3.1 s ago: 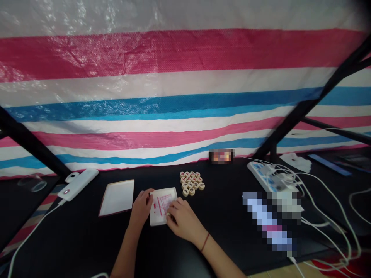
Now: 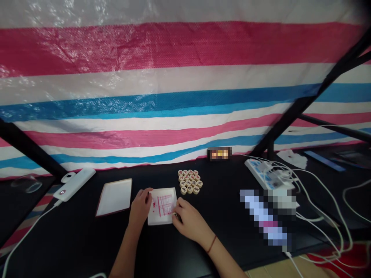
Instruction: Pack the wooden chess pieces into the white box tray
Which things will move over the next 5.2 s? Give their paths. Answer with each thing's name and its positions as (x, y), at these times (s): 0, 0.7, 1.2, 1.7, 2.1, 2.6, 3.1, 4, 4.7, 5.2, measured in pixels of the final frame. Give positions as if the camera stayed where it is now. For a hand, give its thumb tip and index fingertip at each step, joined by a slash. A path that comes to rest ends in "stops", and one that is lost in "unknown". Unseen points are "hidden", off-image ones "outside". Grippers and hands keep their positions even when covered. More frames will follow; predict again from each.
round wooden chess piece with black character: (174, 214) (177, 201) (207, 204) (210, 202) (209, 201) (207, 190) (203, 189) stops
round wooden chess piece: hidden (181, 198) (218, 197) (208, 204) (207, 203) (204, 192) (203, 192) hidden hidden hidden
left hand: (149, 194)/(152, 190) (176, 207)/(177, 193) (207, 206)/(207, 204) (187, 201)/(187, 197) (154, 196)/(155, 191) (153, 196)/(154, 190) (154, 196)/(155, 191) (147, 194)/(147, 187) (149, 202)/(149, 188) (150, 201)/(149, 188)
right hand: (174, 215)/(175, 219) (179, 198)/(178, 199) (220, 196)/(219, 195) (213, 200)/(212, 202) (207, 203)/(208, 198) (205, 192)/(206, 188) (205, 193)/(204, 190) (205, 193)/(205, 190) (162, 199)/(162, 193) (164, 198)/(163, 199)

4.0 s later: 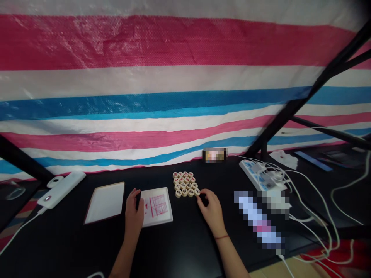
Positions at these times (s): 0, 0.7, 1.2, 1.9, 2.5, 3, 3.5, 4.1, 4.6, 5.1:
white box tray: (157, 207) (154, 207) (155, 206) (157, 205) (156, 200) (155, 202) (155, 197) stops
folded paper chessboard with red lines: (157, 205) (151, 207) (153, 207) (189, 214) (189, 210) (192, 211) stops
left hand: (140, 198)/(140, 191) (143, 206)/(143, 191) (143, 205)/(143, 191) (149, 204)/(152, 197) (166, 214)/(166, 207) (125, 209)/(123, 202) (139, 207)/(140, 196) (154, 224)/(154, 232) (154, 220)/(151, 231) (154, 219)/(151, 230)
right hand: (200, 196)/(200, 193) (156, 203)/(156, 197) (158, 202)/(157, 203) (193, 215)/(191, 208) (193, 214)/(188, 207) (172, 223)/(165, 214) (154, 215)/(149, 211) (158, 228)/(157, 229) (157, 221)/(158, 225) (157, 220)/(158, 225)

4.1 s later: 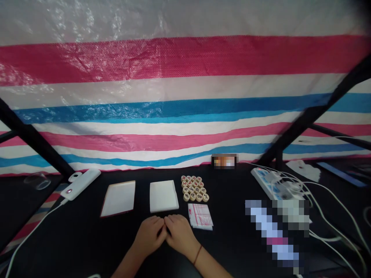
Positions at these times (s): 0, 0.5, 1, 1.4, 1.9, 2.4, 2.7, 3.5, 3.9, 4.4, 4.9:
folded paper chessboard with red lines: (200, 216) (200, 216) (200, 216) (200, 216) (200, 216) (200, 216) (200, 216) (200, 216) (200, 216) (195, 216) (159, 198)
left hand: (163, 225)/(163, 233) (163, 221)/(160, 231) (162, 220)/(160, 230) (162, 220)/(160, 230) (162, 220)/(160, 231) (162, 220)/(160, 231) (162, 220)/(160, 231) (162, 220)/(160, 231) (162, 220)/(159, 232) (157, 197)/(158, 189) (153, 203)/(150, 185)
right hand: (166, 229)/(165, 230) (166, 222)/(166, 226) (166, 221)/(167, 227) (165, 222)/(166, 227) (166, 222)/(166, 227) (166, 222)/(166, 227) (166, 222)/(166, 227) (166, 222)/(167, 227) (168, 222)/(169, 229) (193, 223)/(192, 210) (168, 202)/(161, 193)

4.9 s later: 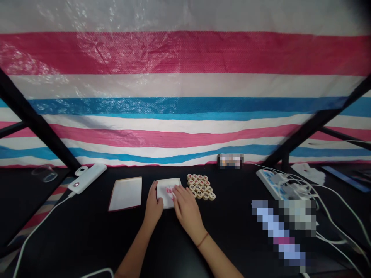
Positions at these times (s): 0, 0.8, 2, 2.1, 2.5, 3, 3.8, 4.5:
white box tray: (170, 193) (171, 197) (174, 200) (175, 199) (173, 199) (174, 201) (177, 201) (174, 206)
folded paper chessboard with red lines: (170, 194) (167, 196) (168, 204) stops
stack of round wooden chess pieces: (190, 177) (190, 177) (176, 182) (174, 186) (164, 190) (163, 192) (163, 192) (161, 196)
stack of round wooden chess pieces: (195, 177) (195, 177) (195, 177) (195, 177) (195, 177) (195, 177) (193, 173) (191, 169)
left hand: (159, 199)/(157, 181) (158, 199)/(157, 184) (163, 200)/(162, 184) (163, 201)/(162, 184) (159, 197)/(159, 184) (163, 195)/(162, 186) (164, 195)/(165, 186) (162, 197)/(165, 189)
right hand: (176, 198)/(170, 190) (165, 204)/(167, 193) (176, 182)/(173, 177) (174, 188)/(171, 182) (167, 193)/(161, 190) (170, 194)/(165, 192) (192, 174)/(193, 172) (189, 172)/(189, 169)

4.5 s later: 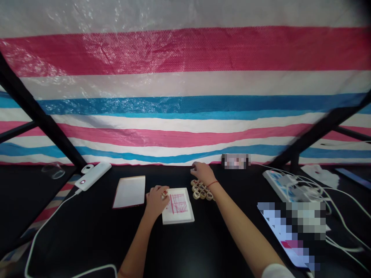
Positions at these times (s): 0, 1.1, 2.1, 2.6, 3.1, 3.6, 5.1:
stack of round wooden chess pieces: (194, 169) (172, 195) (169, 195) (169, 195) (169, 196) hidden (169, 196)
stack of round wooden chess pieces: (203, 178) (203, 178) (203, 178) (202, 173) (202, 169) (177, 194) (174, 196)
left hand: (165, 197)/(169, 188) (170, 200)/(172, 190) (171, 199)/(172, 191) (170, 198)/(172, 192) (170, 199)/(172, 193) (178, 197)/(180, 191) (171, 200)/(174, 192)
right hand: (193, 171)/(192, 169) (175, 198)/(170, 196) (186, 188)/(183, 184) (201, 177)/(201, 173) (197, 172)/(197, 168) (180, 191)/(179, 185) (177, 199)/(176, 199)

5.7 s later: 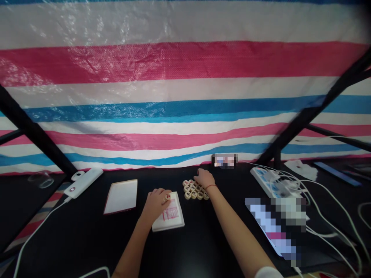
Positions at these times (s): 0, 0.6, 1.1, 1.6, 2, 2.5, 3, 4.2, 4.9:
stack of round wooden chess pieces: (198, 175) (175, 196) stops
stack of round wooden chess pieces: (185, 183) (185, 183) (185, 183) (185, 183) (185, 185) (184, 184) (168, 192) (155, 208) (155, 206)
left hand: (167, 200)/(171, 193) (168, 200)/(171, 192) (168, 200)/(170, 193) (168, 201)/(170, 193) (162, 202)/(165, 190) (155, 203)/(161, 192) (155, 205)/(160, 191) (153, 215)/(158, 192) (156, 209)/(159, 192)
right hand: (196, 177)/(197, 175) (177, 199)/(173, 198) (174, 199)/(172, 199) (174, 199)/(173, 199) (182, 188)/(179, 186) (184, 183)/(183, 183) (168, 193)/(165, 191) (159, 211)/(154, 209) (187, 179)/(188, 177)

